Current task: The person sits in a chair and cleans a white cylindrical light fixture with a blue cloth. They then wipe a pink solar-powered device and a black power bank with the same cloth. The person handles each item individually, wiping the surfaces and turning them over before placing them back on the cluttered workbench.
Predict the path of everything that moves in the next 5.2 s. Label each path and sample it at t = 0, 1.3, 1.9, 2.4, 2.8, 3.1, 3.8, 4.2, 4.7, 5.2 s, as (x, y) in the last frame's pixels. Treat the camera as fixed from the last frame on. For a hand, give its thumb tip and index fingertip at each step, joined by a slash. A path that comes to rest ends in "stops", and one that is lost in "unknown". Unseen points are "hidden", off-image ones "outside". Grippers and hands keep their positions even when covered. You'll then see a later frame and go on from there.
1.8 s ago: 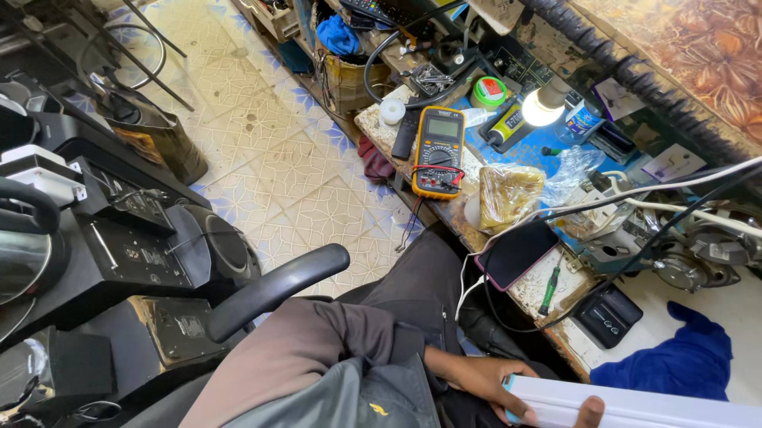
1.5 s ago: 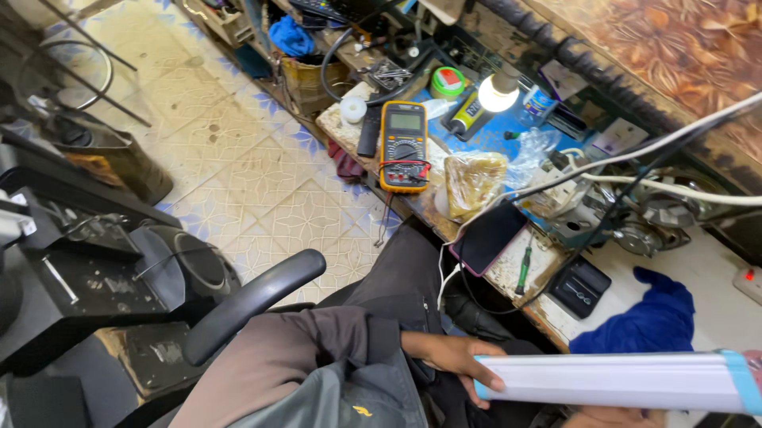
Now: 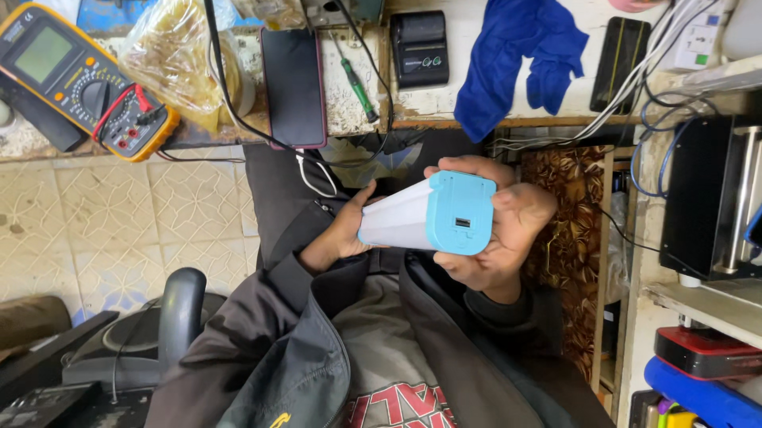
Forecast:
white tube light with light blue end caps: (414, 216) (511, 68) stops
left hand: (376, 192)/(392, 210) (493, 172)/(486, 105) (482, 174)/(477, 110) stops
right hand: (441, 264)/(507, 201) (553, 56)/(485, 33) (544, 50)/(479, 24) (545, 51)/(480, 25) (545, 52)/(481, 27) (534, 57)/(487, 33) (546, 55)/(482, 27) stops

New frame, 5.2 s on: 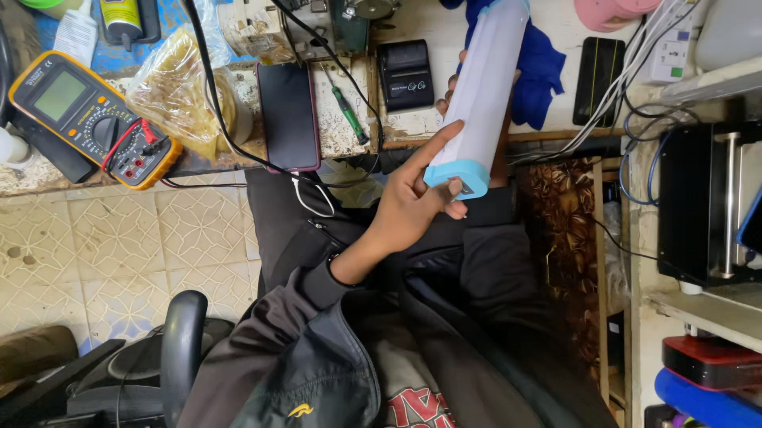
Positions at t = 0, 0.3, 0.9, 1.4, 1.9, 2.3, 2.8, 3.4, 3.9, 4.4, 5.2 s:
white tube light with light blue end caps: (482, 94) (482, 95) (482, 94) (483, 93) (481, 94) (472, 104) (430, 154) (375, 196) (392, 151) (398, 203) (382, 168)
blue cloth: (536, 69) (536, 69) (536, 69) (536, 69) (536, 69) (536, 69) (536, 69) (486, 98) (342, 293) (254, 392) (393, 291)
left hand: (461, 190)/(458, 133) (463, 188)/(460, 133) (459, 193)/(458, 133) (459, 190)/(457, 134) (452, 195)/(455, 135) (465, 192)/(444, 133) (464, 199)/(442, 146) (339, 181)/(418, 216) (387, 213)/(395, 197) (358, 207)/(414, 207) (344, 196)/(405, 163)
right hand: (522, 75)/(462, 56) (516, 75)/(460, 55) (513, 80)/(463, 58) (518, 79)/(461, 59) (519, 80)/(460, 58) (513, 84)/(457, 64) (453, 162)/(423, 110) (513, 37)/(545, 28) (369, 264)/(384, 244) (383, 212)/(407, 190) (471, 316)/(480, 222)

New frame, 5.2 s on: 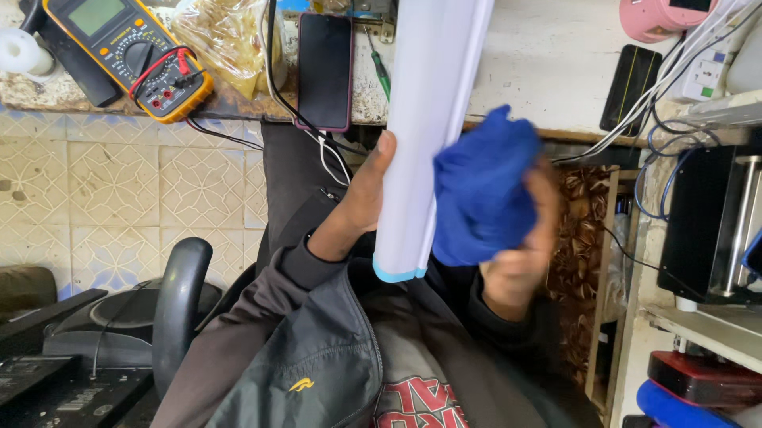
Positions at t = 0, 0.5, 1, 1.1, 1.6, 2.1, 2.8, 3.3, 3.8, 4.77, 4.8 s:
white tube light with light blue end caps: (426, 125) (338, 115) (339, 112) (375, 114) (399, 130) (430, 119) (410, 114) (396, 120) (485, 169) (616, 58) (653, 45)
blue cloth: (485, 190) (410, 243) (448, 219) (430, 208) (452, 242) (407, 209) (387, 248) (479, 212) (533, 190) (528, 72) (528, 72)
left hand: (388, 144)/(446, 127) (289, 137)/(374, 131) (311, 152)/(387, 121) (358, 164)/(403, 128) (376, 169)/(450, 144) (381, 139)/(430, 133) (372, 154)/(440, 153) (361, 143)/(423, 148) (451, 213)/(463, 142) (437, 170)/(463, 151) (432, 175)/(458, 161)
right hand: (510, 270)/(527, 182) (413, 284)/(418, 269) (420, 271)/(473, 195) (373, 261)/(445, 209) (430, 284)/(429, 184) (373, 271)/(382, 260) (397, 314)/(394, 312) (507, 327)/(508, 296) (499, 221)/(545, 206) (523, 190)/(519, 150) (543, 176)/(544, 133)

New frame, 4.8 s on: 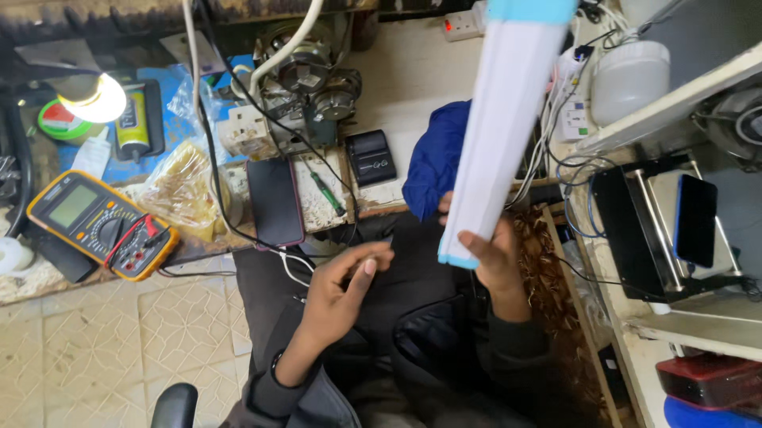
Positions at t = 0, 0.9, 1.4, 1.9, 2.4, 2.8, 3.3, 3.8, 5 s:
white tube light with light blue end caps: (498, 133) outside outside outside outside outside outside outside outside
left hand: (371, 268)/(390, 251) (315, 288)/(338, 280) (307, 284)/(331, 278) stops
right hand: (461, 243)/(454, 207) outside outside outside outside outside outside outside outside

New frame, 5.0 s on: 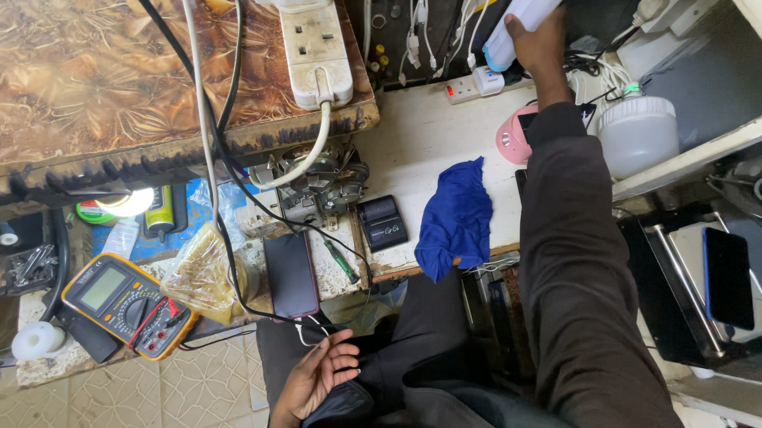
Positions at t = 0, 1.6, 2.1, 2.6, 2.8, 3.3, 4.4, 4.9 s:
white tube light with light blue end caps: (530, 12) (570, 21) (541, 56) (477, 79) (470, 106) (461, 239) (456, 282) (454, 272)
left hand: (327, 348)/(352, 339) (329, 357)/(353, 347) (329, 357)/(355, 348) (329, 356)/(354, 348) (328, 357)/(353, 349) (379, 373)/(395, 366) (450, 411)/(419, 331) (415, 410)/(414, 336)
right hand: (499, 3)/outside outside (519, 62)/(551, 47) (444, 128)/(481, 104) (452, 146)/(483, 112) (486, 246)/(442, 243) (462, 295)/(436, 248) (482, 285)/(442, 245)

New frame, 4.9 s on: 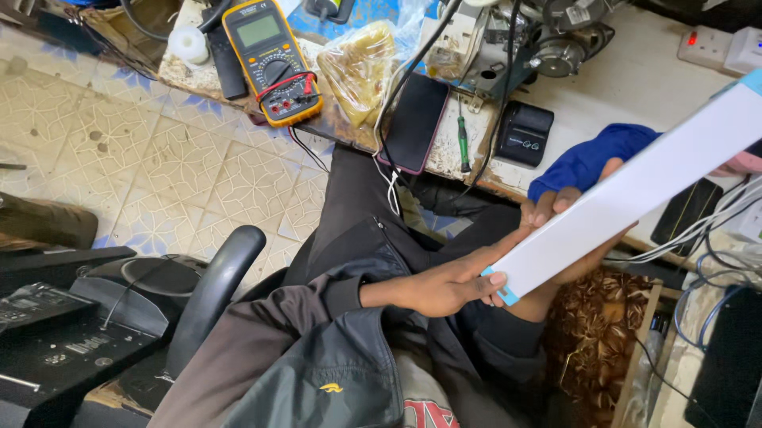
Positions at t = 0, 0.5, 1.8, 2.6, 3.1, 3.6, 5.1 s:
white tube light with light blue end caps: (625, 196) (638, 194) (597, 189) (567, 257) (549, 237) (488, 249) (489, 228)
left hand: (504, 286)/(531, 231) (496, 274)/(529, 232) (502, 308)/(515, 247) (477, 258)/(488, 323) (481, 271)/(498, 265) (479, 237)/(480, 260) (487, 179)/(504, 138)
right hand: (628, 231)/(614, 169) (631, 237)/(617, 174) (575, 260)/(559, 193) (649, 295)/(606, 187) (617, 259)/(570, 201) (509, 269)/(496, 220) (466, 294)/(446, 253)

